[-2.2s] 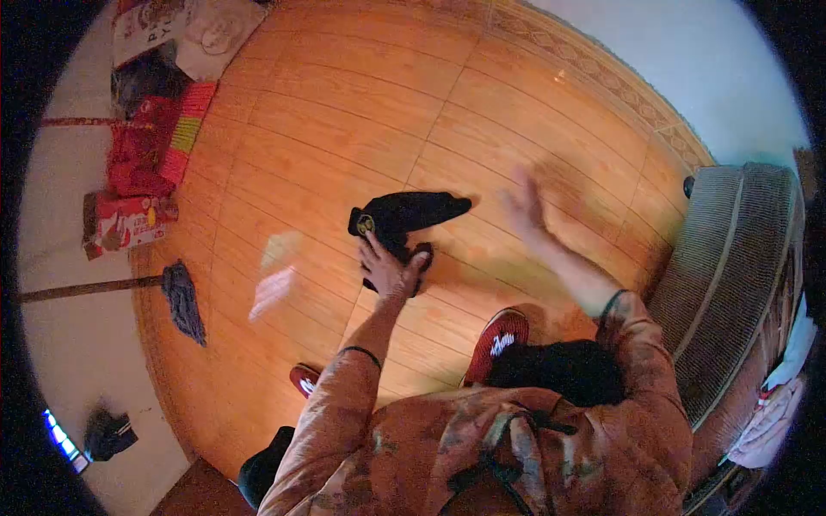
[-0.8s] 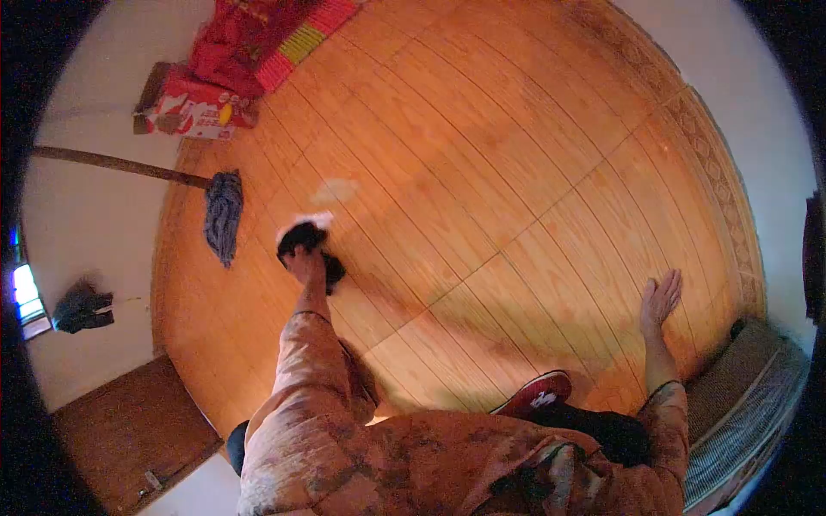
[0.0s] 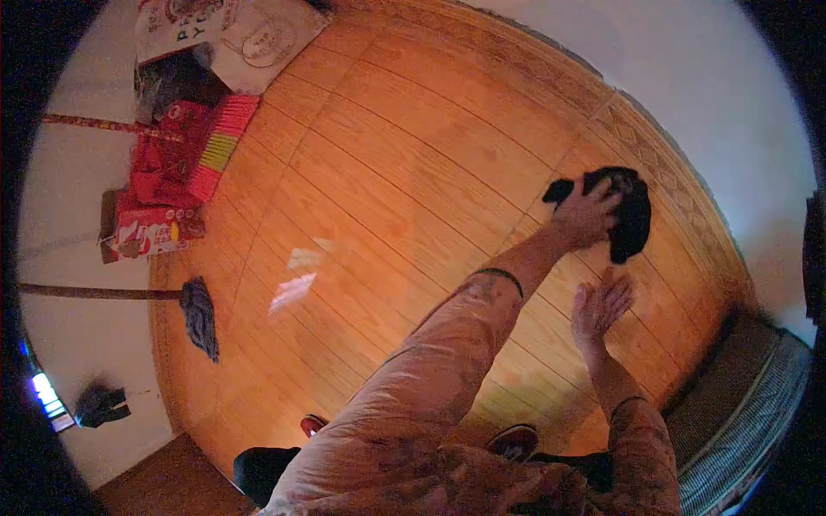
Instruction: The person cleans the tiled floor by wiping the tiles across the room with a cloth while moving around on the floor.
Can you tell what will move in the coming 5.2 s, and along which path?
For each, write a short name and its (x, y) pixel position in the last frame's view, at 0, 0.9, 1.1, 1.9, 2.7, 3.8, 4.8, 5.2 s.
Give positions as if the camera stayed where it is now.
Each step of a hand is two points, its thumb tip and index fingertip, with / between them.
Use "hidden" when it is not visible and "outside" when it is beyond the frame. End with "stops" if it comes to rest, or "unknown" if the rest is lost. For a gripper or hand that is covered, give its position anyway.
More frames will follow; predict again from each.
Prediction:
black cleaning cloth: (625, 206) (246, 322) (246, 301) (277, 326) (414, 368) (226, 306) (232, 314) (277, 373)
left hand: (608, 239)/(611, 223) (261, 326)/(253, 328) (265, 304)/(268, 303) (295, 353)/(285, 341) (407, 402)/(416, 393) (246, 309)/(246, 307) (255, 335)/(248, 329) (282, 384)/(284, 360)
right hand: (584, 287)/(612, 270) (588, 282)/(615, 266) (588, 280)/(615, 264) (540, 314)/(570, 295) (490, 366)/(515, 352) (483, 364)/(505, 355) (484, 364)/(512, 351) (444, 368)/(468, 339)

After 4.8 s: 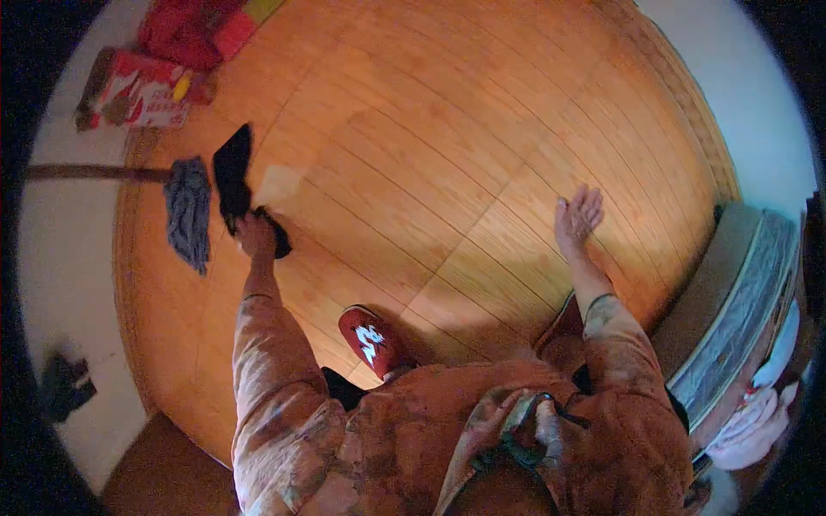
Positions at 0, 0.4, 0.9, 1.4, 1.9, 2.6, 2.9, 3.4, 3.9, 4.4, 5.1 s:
black cleaning cloth: (236, 188) (351, 199) (450, 199) (528, 195) (672, 248) (366, 143) (591, 86) (688, 200) outside (425, 46) (634, 162)
left hand: (265, 215)/(255, 209) (360, 213)/(364, 180) (486, 245)/(503, 193) (495, 189)/(470, 150) (438, 249)/(403, 196) (442, 248)/(401, 195) (439, 247)/(400, 197) (419, 193)/(364, 157) (430, 199)/(363, 162) (431, 195)/(366, 158) (434, 191)/(367, 159)
right hand: (560, 201)/(585, 185) (537, 195)/(561, 160) (489, 215)/(483, 202) (546, 179)/(525, 190) (659, 236)/(676, 248) (390, 142)/(380, 123) (593, 95)/(594, 93) (673, 177)/(683, 195) (466, 12)/(467, 5) (444, 60)/(430, 54) (606, 165)/(619, 160)

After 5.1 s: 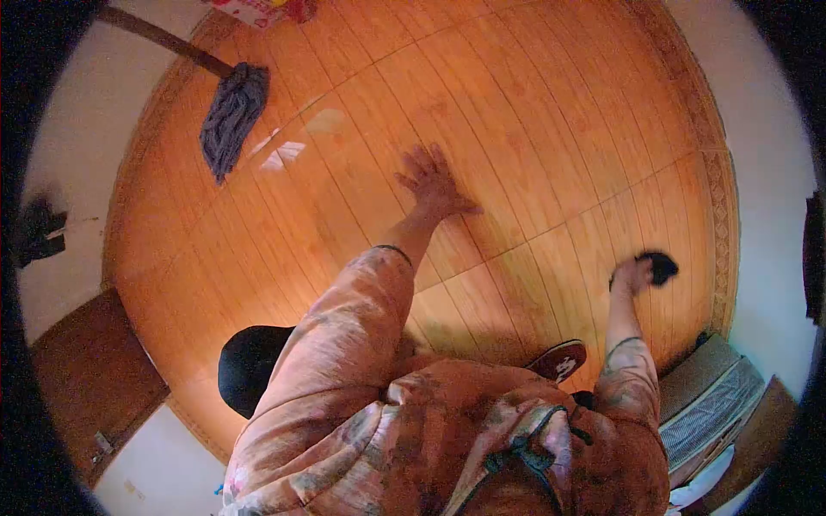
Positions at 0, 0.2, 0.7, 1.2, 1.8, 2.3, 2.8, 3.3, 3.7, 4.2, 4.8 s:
black cleaning cloth: (656, 268) (595, 156) (299, 232) (678, 178) (596, 307) (689, 138) outside outside outside outside (267, 147)
left hand: (477, 209)/(431, 149) (449, 201)/(427, 146) (319, 167)/(308, 124) (319, 190)/(310, 133) (319, 189)/(310, 135) (408, 147)/(391, 95) (420, 136)/(397, 89) (419, 132)/(397, 87) (418, 127)/(388, 84) (345, 198)/(290, 188) (341, 195)/(287, 188)
right hand: (630, 259)/(644, 260) (562, 175)/(582, 166) (319, 257)/(307, 240) (676, 202)/(678, 176) (583, 286)/(591, 288) (666, 118)/(677, 131) outside (403, 9)/outside outside (433, 19)/(437, 2) (269, 143)/(264, 141)

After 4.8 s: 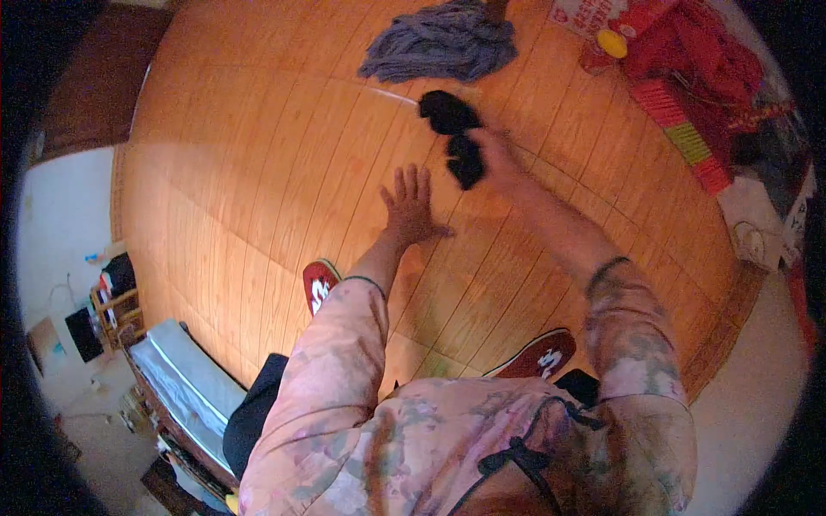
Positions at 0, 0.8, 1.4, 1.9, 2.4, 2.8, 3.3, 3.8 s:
black cleaning cloth: (453, 130) (523, 148) (485, 158) (569, 217) stops
gray mop with wooden handle: (448, 43) (448, 43) (448, 43) (448, 43) (472, 47) (447, 34) (514, 94) (565, 131)
left hand: (451, 233)/(421, 171) (428, 281)/(428, 227) (396, 281)/(424, 235) (472, 33)/(459, 3) outside outside (647, 13)/outside (656, 93)/(645, 64)
right hand: (462, 134)/(455, 118) (500, 182)/(510, 155) (487, 193)/(497, 160) (533, 236)/(564, 222) stops

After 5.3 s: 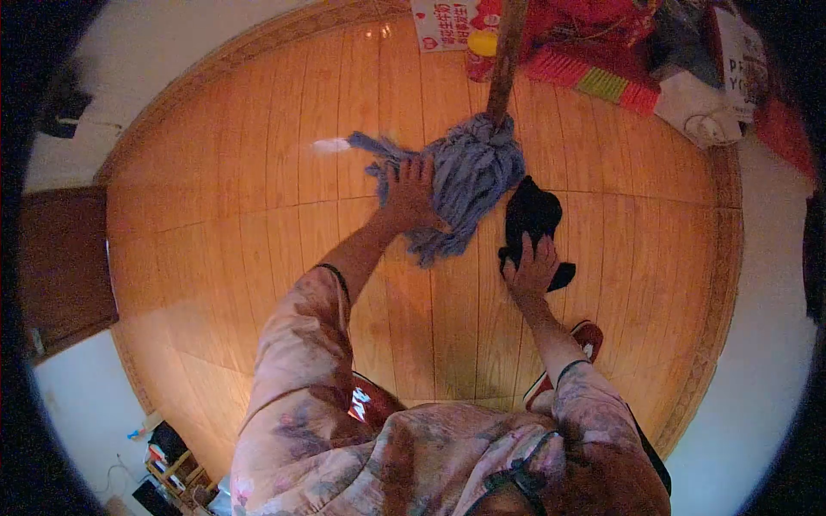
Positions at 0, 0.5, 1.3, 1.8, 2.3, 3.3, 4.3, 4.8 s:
black cleaning cloth: (533, 223) (542, 226) (489, 249) (267, 262) (481, 279) (262, 264) (262, 290) (171, 210)
gray mop with wooden handle: (470, 170) (507, 143) (564, 129) stops
left hand: (442, 225)/(424, 158) (520, 179)/(475, 150) (290, 335)/(257, 297) (288, 331)/(249, 296) (283, 335)/(249, 298) (286, 339)/(250, 299) (263, 329)/(225, 303) (254, 333)/(219, 306)
right hand: (508, 260)/(527, 233) (517, 269)/(528, 240) (461, 282)/(479, 256) (284, 278)/(270, 265) (484, 307)/(489, 280) (265, 268)/(261, 246) (274, 311)/(272, 295) (160, 211)/(172, 195)

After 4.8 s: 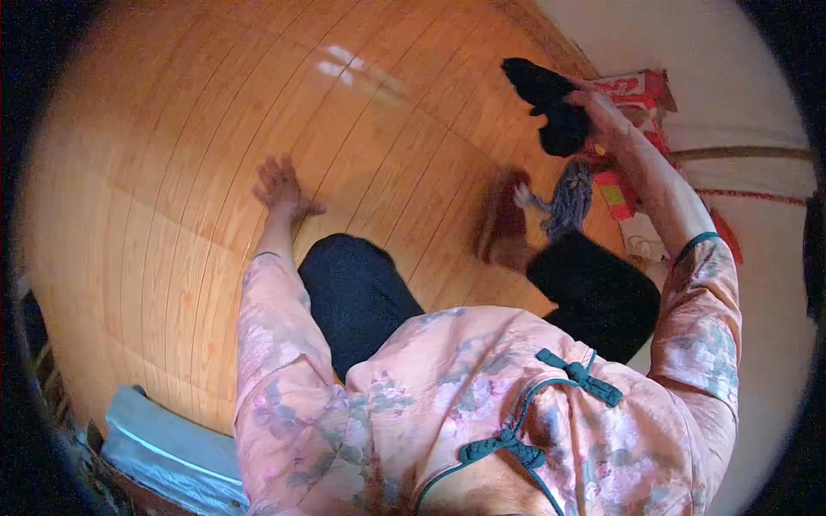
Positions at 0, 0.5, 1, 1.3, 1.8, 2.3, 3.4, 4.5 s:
black cleaning cloth: (549, 103) (541, 173) (471, 65) (328, 37) (547, 92) (509, 25) (558, 87) outside
left hand: (321, 209)/(283, 154) (307, 209)/(283, 161) (336, 188)/(288, 159) (334, 187)/(289, 163) (320, 194)/(281, 170) (327, 192)/(282, 171) (332, 184)/(289, 165) (331, 191)/(290, 166)
right hand: (557, 101)/(538, 85) (547, 167)/(547, 163) (441, 76)/(453, 75) (339, 55)/(329, 39) (542, 95)/(547, 90) (483, 19)/(495, 18) (541, 83)/(546, 82) outside

